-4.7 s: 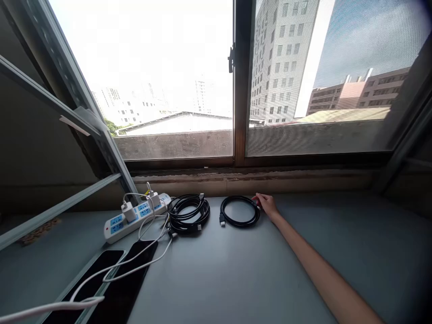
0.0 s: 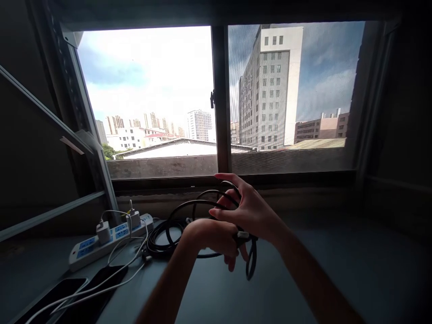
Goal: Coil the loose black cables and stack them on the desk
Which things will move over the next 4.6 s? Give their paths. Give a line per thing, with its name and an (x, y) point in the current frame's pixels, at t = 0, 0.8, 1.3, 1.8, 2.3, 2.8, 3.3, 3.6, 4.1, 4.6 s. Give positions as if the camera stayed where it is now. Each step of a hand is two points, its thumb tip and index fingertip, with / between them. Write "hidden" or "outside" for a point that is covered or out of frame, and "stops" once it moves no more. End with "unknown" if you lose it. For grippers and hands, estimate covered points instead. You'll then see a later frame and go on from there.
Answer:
black HDMI cable: (213, 212) (228, 195) (222, 199) (192, 184) (202, 184) (227, 201) (224, 195) (219, 196) (228, 204) (238, 219)
right hand: (209, 214)/(213, 178) (243, 171)/(239, 152) (243, 170)/(240, 161) (216, 215)/(225, 230) (225, 200)/(256, 207) (257, 164)/(254, 162) (239, 176)/(235, 159) (229, 184)/(222, 169) (235, 174)/(230, 166) (228, 197)/(225, 173)

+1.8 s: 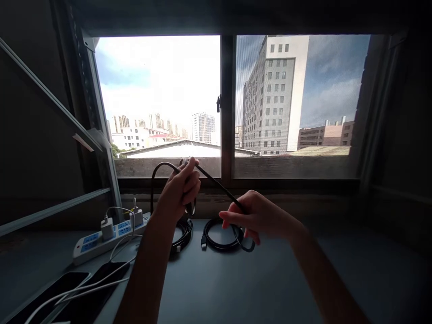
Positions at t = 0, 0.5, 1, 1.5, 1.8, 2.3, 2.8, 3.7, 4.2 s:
black HDMI cable: (199, 184) (208, 185) (231, 203) (229, 197) (225, 197) (233, 205) (243, 221) (250, 215) (253, 210)
left hand: (195, 159)/(199, 167) (218, 162)/(228, 178) (211, 167)/(217, 180) (212, 159)/(210, 197) (214, 156)/(211, 203) (219, 165)/(218, 209) (235, 175)/(234, 201) (237, 180)/(234, 194) (236, 180)/(228, 199)
right hand: (221, 215)/(229, 231) (231, 201)/(260, 210) (263, 168)/(259, 166) (244, 179)/(240, 162) (234, 186)/(228, 171) (241, 176)/(235, 168) (233, 198)/(231, 175) (249, 183)/(245, 174) (253, 181)/(277, 196)

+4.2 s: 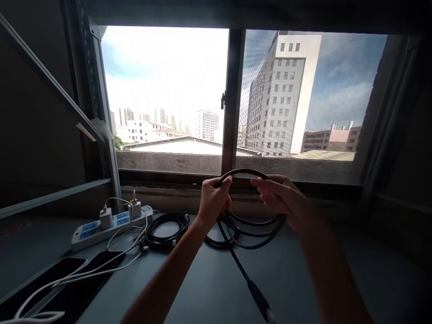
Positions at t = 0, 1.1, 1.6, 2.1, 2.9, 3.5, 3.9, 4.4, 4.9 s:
black HDMI cable: (250, 209) (244, 179) (237, 189) (242, 192) (238, 180) (238, 185) (240, 198) (223, 182) (222, 182)
left hand: (235, 178)/(225, 196) (223, 169)/(228, 180) (222, 166)/(227, 171) (241, 171)/(239, 179) (223, 169)/(208, 192) (197, 161)/(198, 195) (197, 156)/(206, 189) (171, 147)/(189, 184) (160, 143)/(183, 187)
right hand: (251, 179)/(275, 196) (251, 166)/(268, 183) (251, 171)/(251, 147) (257, 167)/(249, 160) (252, 173)/(248, 180) (245, 178)/(257, 204) (231, 206)/(257, 239) (238, 183)/(248, 201) (230, 183)/(234, 197)

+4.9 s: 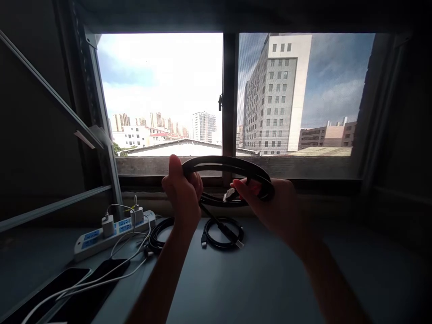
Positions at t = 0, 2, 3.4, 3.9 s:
black HDMI cable: (227, 183) (226, 225) (224, 232) (225, 232)
left hand: (166, 147)/(189, 190) (219, 210)/(216, 211) (212, 218)/(216, 215) (216, 220)/(217, 217)
right hand: (235, 184)/(239, 197) (237, 220)/(231, 206) (231, 223)/(228, 220) (231, 221)/(229, 220)

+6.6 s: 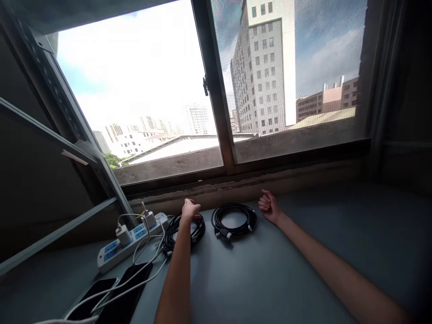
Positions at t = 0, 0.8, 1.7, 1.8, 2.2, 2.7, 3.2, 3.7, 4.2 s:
black HDMI cable: (184, 230) (185, 224) (175, 196) (180, 193) (195, 188) (206, 182) (228, 186) (232, 191) (233, 191)
left hand: (199, 207)/(194, 202) (210, 215)/(200, 201) (173, 176)/(166, 171) (179, 171)/(173, 165) (208, 166)/(199, 154) (221, 160)/(213, 145) (227, 159)/(216, 154) (232, 157)/(224, 154) (229, 161)/(224, 155)
right hand: (262, 189)/(264, 197) (259, 190)/(258, 195) (255, 191)/(254, 197) (253, 192)/(252, 198) (251, 172)/(256, 182) (223, 184)/(225, 181) (231, 173)/(231, 170) (231, 166)/(238, 187) (253, 145)/(250, 160)

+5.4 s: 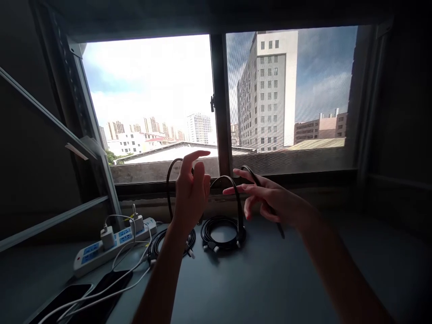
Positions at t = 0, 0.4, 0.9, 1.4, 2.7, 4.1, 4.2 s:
black HDMI cable: (223, 195) (222, 191) (227, 205) (242, 217) (236, 211) (251, 190) (251, 191)
left hand: (206, 159)/(212, 158) (209, 163)/(221, 174) (231, 175)/(226, 183) (237, 178)/(224, 157) (228, 178)/(218, 202) (220, 177)/(227, 189) (222, 177)/(226, 190)
right hand: (240, 187)/(232, 171) (238, 176)/(237, 167) (222, 204)/(225, 176) (242, 186)/(235, 176) (237, 193)/(257, 207) (254, 173)/(270, 193) (253, 175)/(266, 193)

